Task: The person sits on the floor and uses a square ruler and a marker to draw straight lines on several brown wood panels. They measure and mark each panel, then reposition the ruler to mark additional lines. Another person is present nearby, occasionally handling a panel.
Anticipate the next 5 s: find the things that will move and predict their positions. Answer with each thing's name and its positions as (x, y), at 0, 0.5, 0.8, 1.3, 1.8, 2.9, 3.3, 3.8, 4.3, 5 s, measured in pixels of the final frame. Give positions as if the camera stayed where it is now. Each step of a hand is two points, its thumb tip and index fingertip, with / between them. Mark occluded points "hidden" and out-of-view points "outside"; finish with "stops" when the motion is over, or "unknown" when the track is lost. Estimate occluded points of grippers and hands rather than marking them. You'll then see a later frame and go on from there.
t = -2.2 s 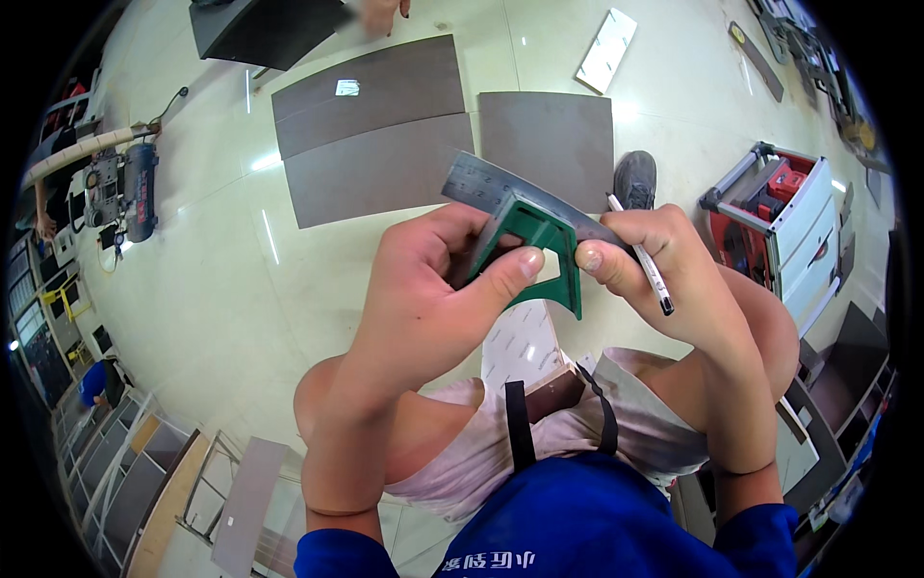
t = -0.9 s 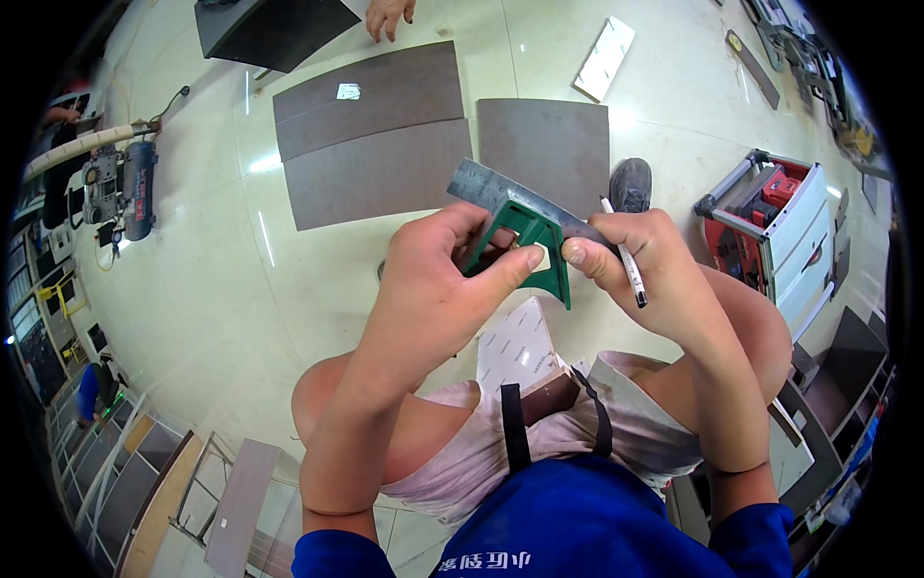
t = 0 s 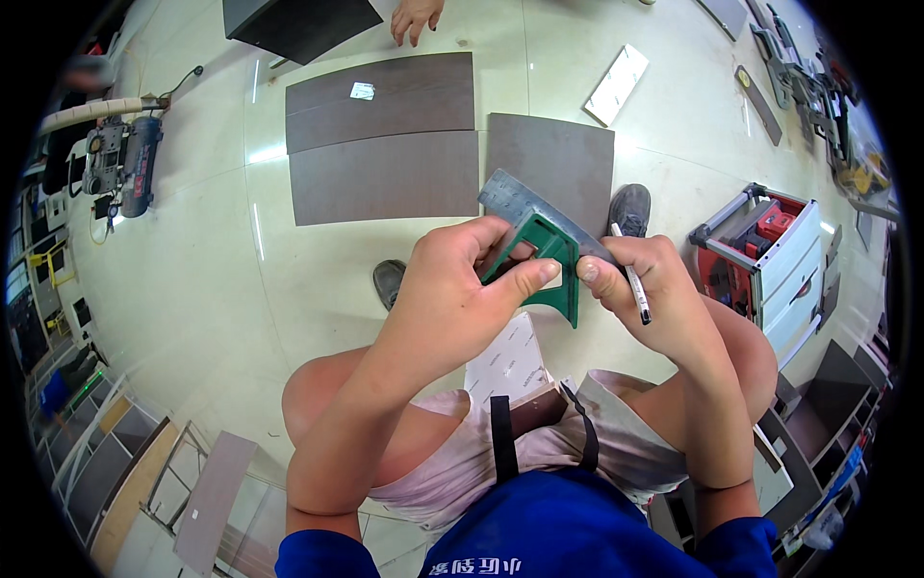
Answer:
green combination square with steel ruler: (546, 236) (547, 238) (548, 240) (546, 240) (545, 241) (545, 240) (546, 240) (543, 240) (527, 226) (629, 185)
white marker pen: (632, 275) (633, 278) (633, 279) (629, 277) (628, 278) (623, 277) (626, 277) (625, 275) (610, 262) (647, 275)
left hand: (537, 272)/(528, 262) (540, 275)/(528, 264) (540, 279)/(528, 267) (539, 280)/(525, 266) (542, 282)/(523, 272) (542, 281)/(526, 270) (541, 274)/(521, 266) (554, 276)/(531, 273) (536, 263)/(520, 259) (604, 194)/(589, 185)
right hand: (575, 268)/(597, 280) (576, 271)/(598, 283) (577, 273)/(595, 281) (575, 273)/(591, 279) (573, 275)/(593, 284) (571, 273)/(588, 283) (571, 271)/(592, 280) (580, 274)/(599, 284) (562, 259)/(583, 271) (634, 232)/(604, 250)

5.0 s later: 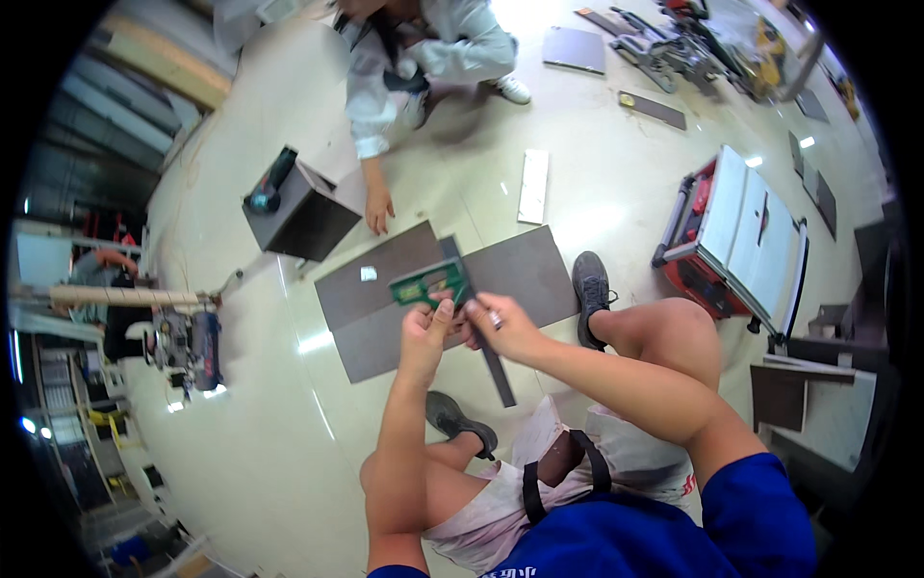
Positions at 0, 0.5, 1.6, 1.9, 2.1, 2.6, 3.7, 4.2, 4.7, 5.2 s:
green combination square with steel ruler: (452, 285) (426, 340) (439, 255) (446, 249) (446, 255) (442, 251) (445, 246) stops
white marker pen: (494, 318) (491, 299) (457, 245) (472, 240) (472, 245) (478, 243) (479, 247) (481, 245) (469, 256) (474, 235)
left hand: (433, 298)/(439, 296) (415, 332)/(419, 350) (434, 266)/(433, 266) (436, 235)/(430, 231) (436, 265)/(433, 269) (442, 261)/(438, 264) stops
right hand: (466, 303)/(462, 320) (488, 321)/(491, 312) (446, 255)/(446, 251) (458, 241)/(461, 245) (460, 246)/(462, 248) (465, 253)/(472, 247) (472, 257)/(472, 251) (472, 257)/(473, 252) (463, 255)/(461, 250) (469, 244)/(465, 236)

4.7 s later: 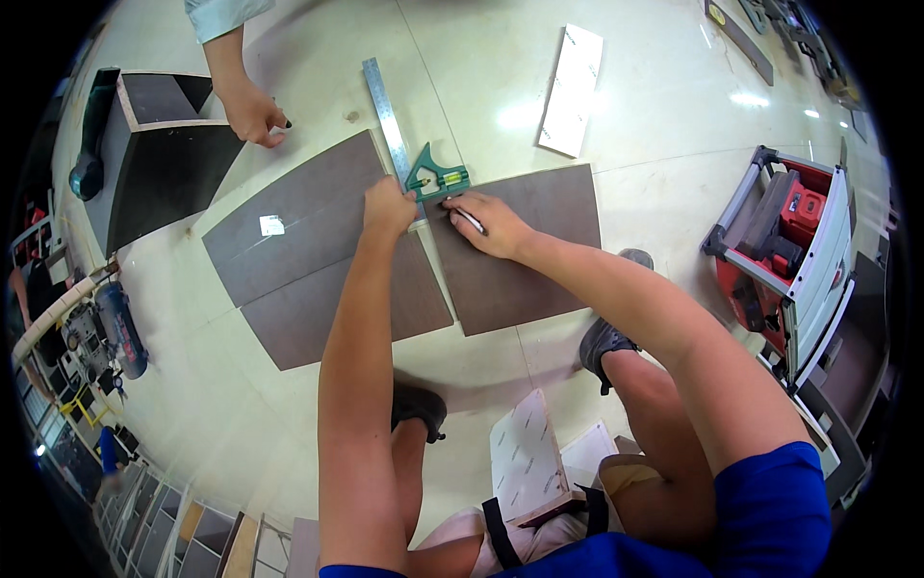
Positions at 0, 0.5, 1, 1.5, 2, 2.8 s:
white marker pen: (468, 218) (482, 176) (477, 220) (471, 216) (478, 200) (519, 194)
right hand: (457, 217)/(451, 201) (468, 192)/(463, 174) (458, 218)/(450, 200) (460, 221)/(451, 201) (468, 214)/(458, 193) (510, 220)/(501, 191)

